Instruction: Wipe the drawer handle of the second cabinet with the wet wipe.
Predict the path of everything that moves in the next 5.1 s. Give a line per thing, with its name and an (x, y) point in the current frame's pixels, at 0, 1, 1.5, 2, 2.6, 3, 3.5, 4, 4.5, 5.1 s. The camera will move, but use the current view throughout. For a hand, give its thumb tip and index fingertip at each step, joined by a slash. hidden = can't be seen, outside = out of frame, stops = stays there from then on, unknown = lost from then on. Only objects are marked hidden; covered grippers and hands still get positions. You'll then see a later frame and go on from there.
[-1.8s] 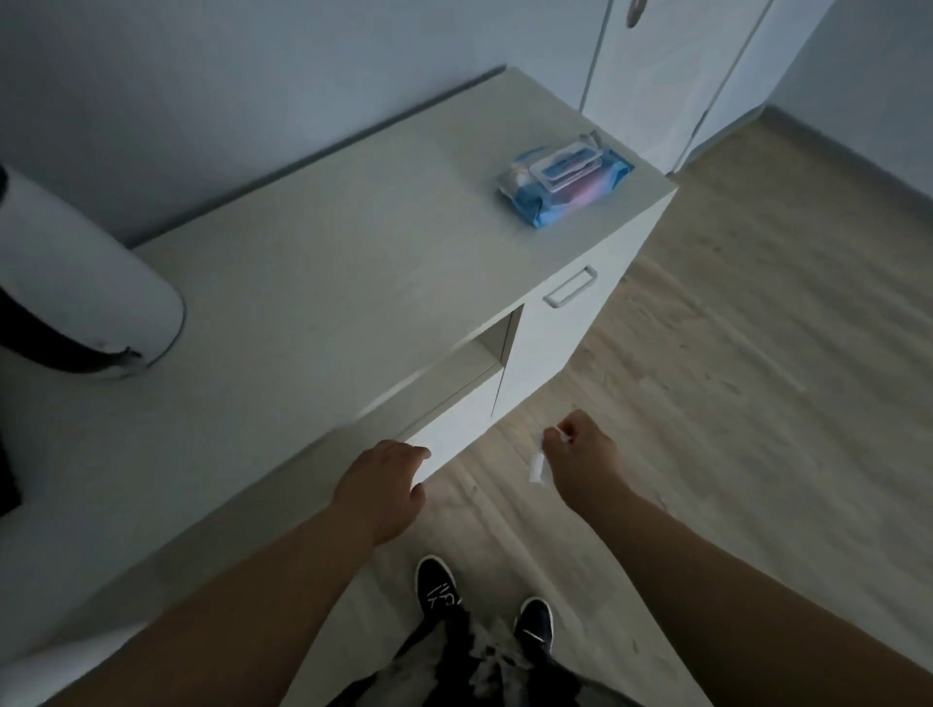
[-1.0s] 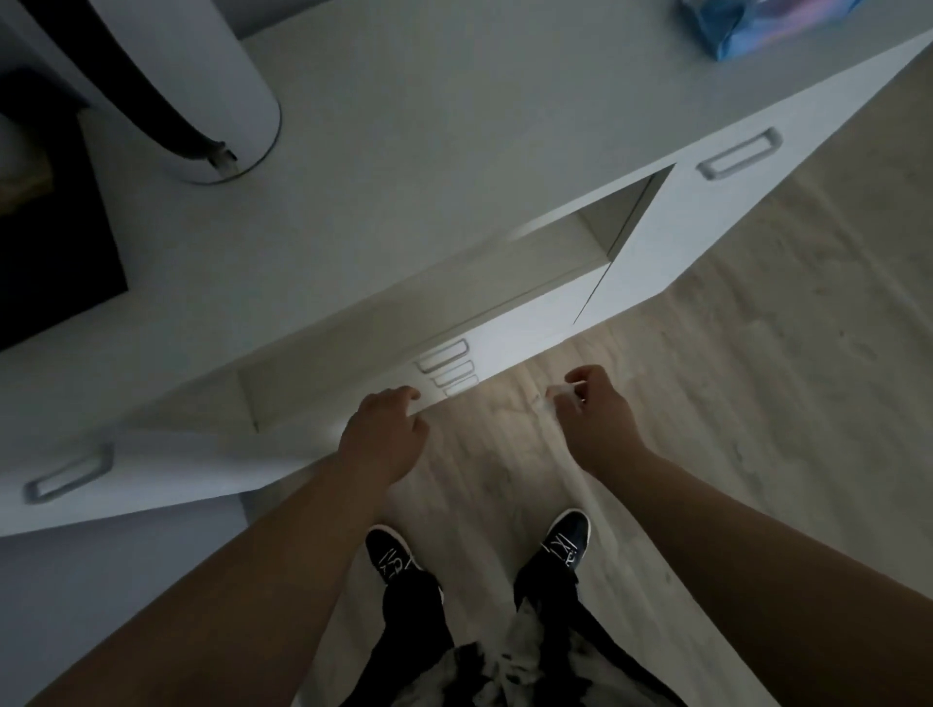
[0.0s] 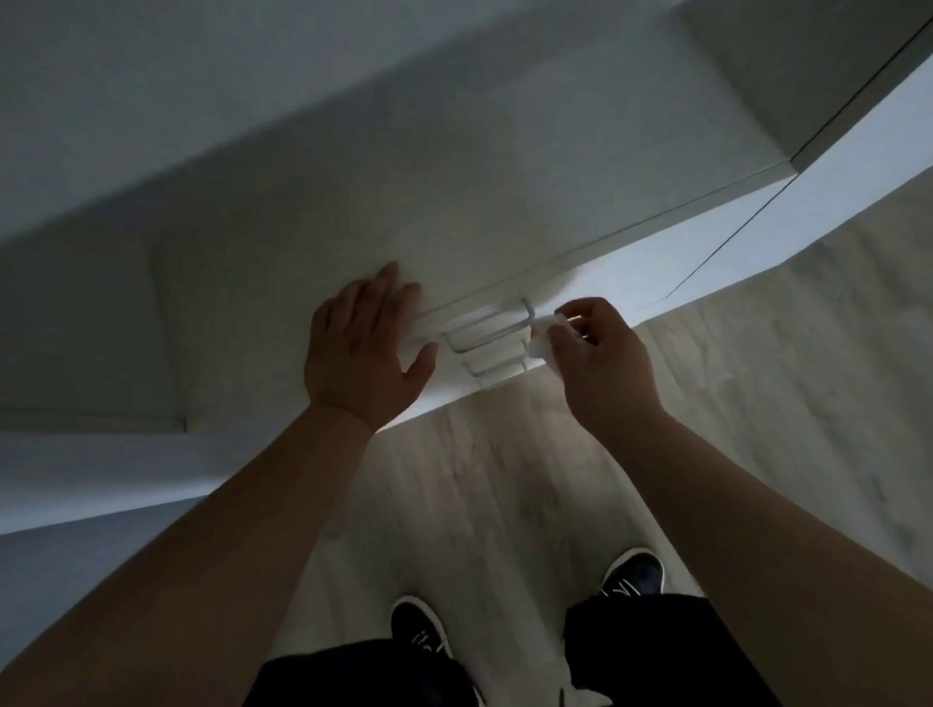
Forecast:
white wet wipe: (544, 337) (550, 316) (536, 328) (529, 337) (526, 347) (526, 348) (531, 334) (528, 344) (523, 350) (521, 353)
left hand: (426, 343)/(405, 286) (440, 323)/(433, 259) (440, 327)/(432, 257) (441, 327)/(431, 255) (443, 327)/(433, 255) stops
right hand: (557, 322)/(558, 320) (546, 308)/(549, 313) (540, 309)/(534, 311) (535, 320)/(526, 320) (533, 319)/(525, 321) (533, 326)/(523, 322) (536, 308)/(526, 306) (537, 319)/(524, 320) (533, 327)/(523, 317) (534, 332)/(526, 316)

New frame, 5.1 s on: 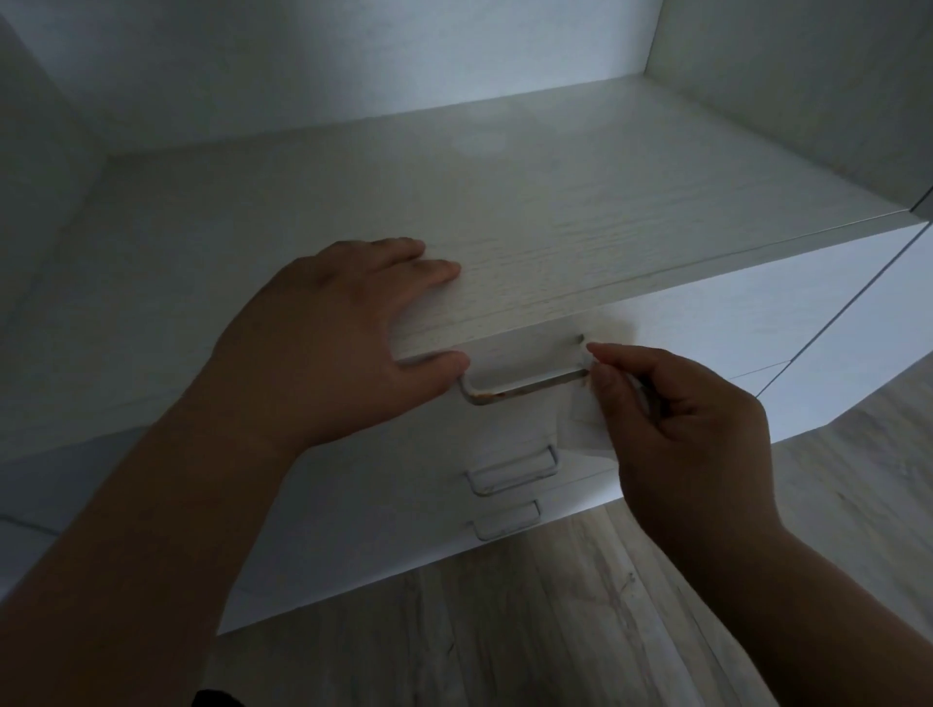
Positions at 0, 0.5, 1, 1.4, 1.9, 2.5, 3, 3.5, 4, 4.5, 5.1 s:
white wet wipe: (582, 408) (577, 411) (554, 418) (563, 419) (576, 411) (537, 415) (522, 418) (485, 423) (508, 431) (510, 415) (494, 425)
left hand: (461, 356)/(450, 258) (461, 356)/(450, 258) (460, 357)/(449, 254) (461, 356)/(447, 260) (456, 352)/(442, 258) (429, 361)/(419, 281) (427, 381)/(418, 282) (427, 382)/(419, 285) (430, 381)/(419, 281) (423, 379)/(415, 282) (420, 380)/(412, 285)
right hand: (605, 372)/(594, 343) (604, 365)/(591, 343) (579, 375)/(562, 359) (587, 373)/(570, 354) (597, 368)/(586, 343) (558, 385)/(547, 362) (544, 383)/(532, 365) (504, 392)/(493, 371) (526, 378)/(511, 374) (525, 380)/(512, 364) (510, 376)/(494, 382)

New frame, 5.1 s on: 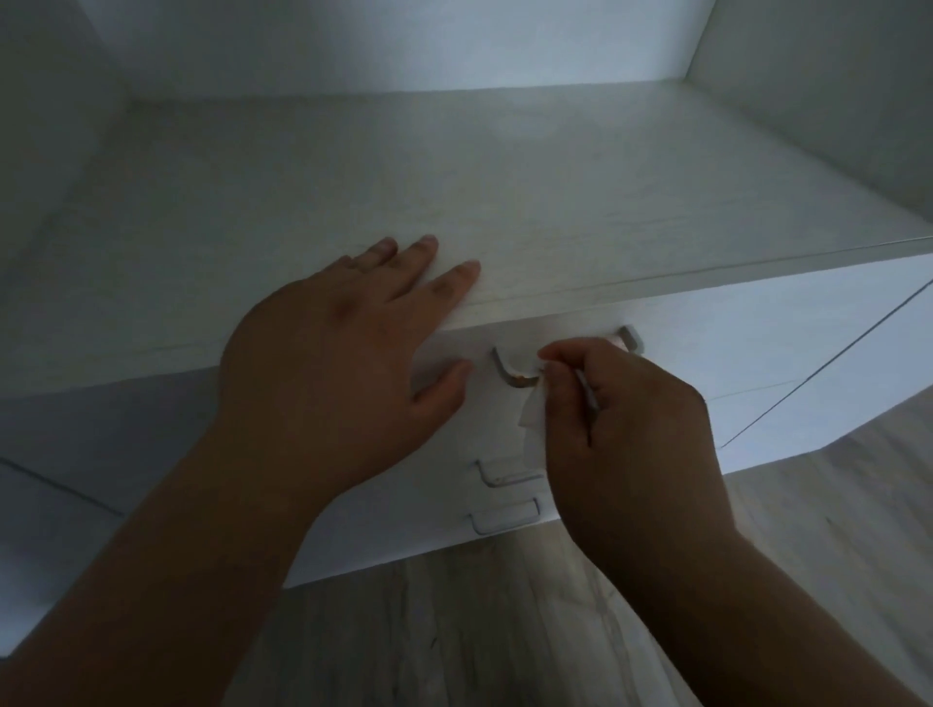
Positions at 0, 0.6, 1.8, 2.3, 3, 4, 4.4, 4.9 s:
white wet wipe: (534, 408) (508, 396) (543, 382) (546, 384) (516, 354) (513, 357) (527, 348) (522, 359)
right hand: (557, 358)/(535, 365) (531, 380)/(513, 344) (541, 371)/(517, 369) (518, 370)/(502, 352) (535, 361)/(521, 355) (536, 338)/(512, 347) (548, 331)/(525, 334) (542, 349)/(517, 349)

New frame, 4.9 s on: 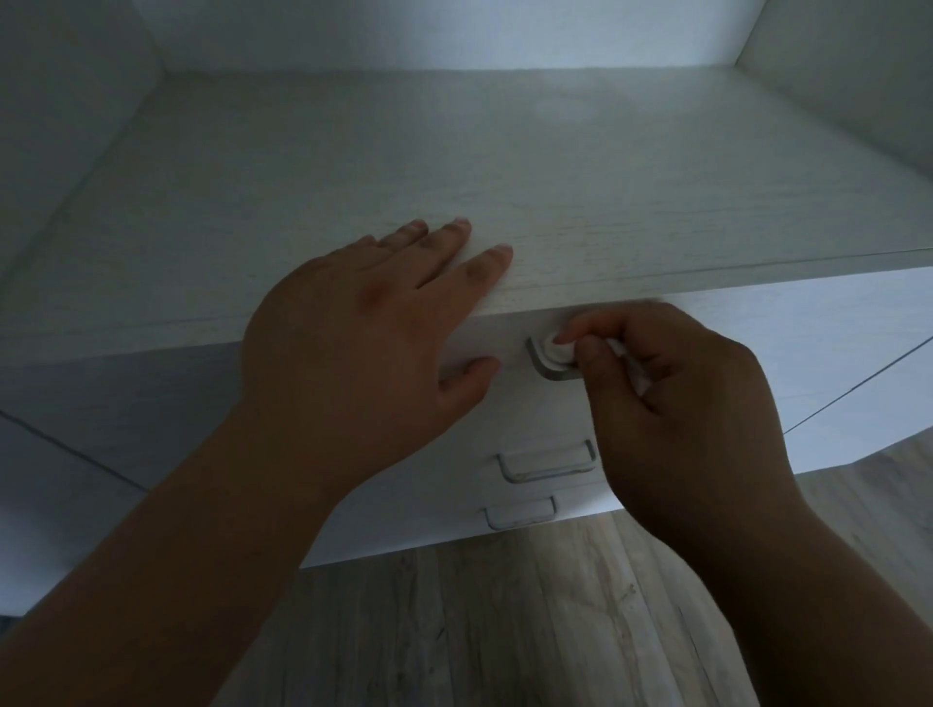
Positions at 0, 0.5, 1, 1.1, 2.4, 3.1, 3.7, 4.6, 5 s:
white wet wipe: (561, 350) (551, 352) (571, 347) (567, 351) (667, 346) (695, 343) (646, 391) (658, 382) (641, 380)
left hand: (487, 348)/(485, 241) (490, 350)/(488, 240) (490, 348)/(489, 239) (491, 349)/(489, 241) (494, 347)/(486, 241) (574, 326)/(573, 215) (570, 318)/(567, 216) stops
right hand: (584, 340)/(556, 339) (575, 339)/(550, 346) (603, 340)/(577, 336) (606, 352)/(584, 347) (671, 340)/(642, 345) (734, 321)/(709, 311) (677, 373)/(651, 369) (652, 373)/(666, 361) (652, 369)/(634, 327)

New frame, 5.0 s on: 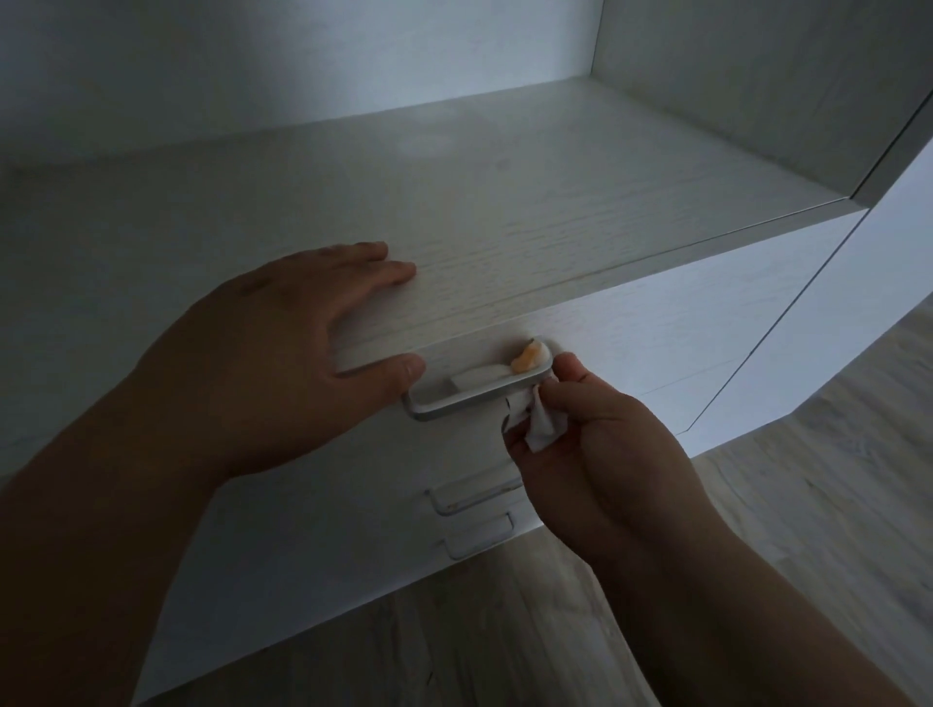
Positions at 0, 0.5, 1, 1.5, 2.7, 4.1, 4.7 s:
white wet wipe: (525, 396) (522, 395) (516, 383) (501, 403) (494, 399) (528, 413) (537, 405)
right hand: (531, 384)/(509, 346) (525, 387)/(539, 392) (540, 368)/(532, 366) (526, 398)/(532, 422) (534, 375)/(495, 358) (535, 362)/(530, 376) (548, 336)/(534, 350)

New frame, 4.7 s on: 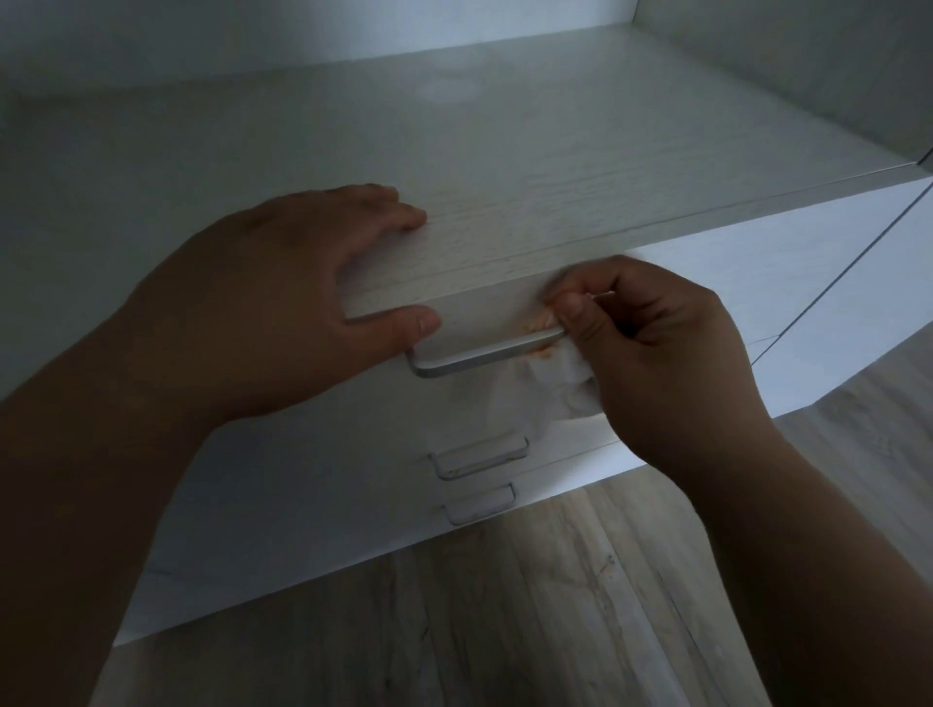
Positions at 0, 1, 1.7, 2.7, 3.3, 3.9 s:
white wet wipe: (551, 367) (552, 353) (547, 349) (540, 372) (568, 343) (580, 358)
right hand: (568, 294)/(553, 308) (570, 286)/(554, 302) (582, 286)/(562, 295) (569, 333)/(581, 324) (584, 317)/(590, 314) (592, 298)/(570, 313)

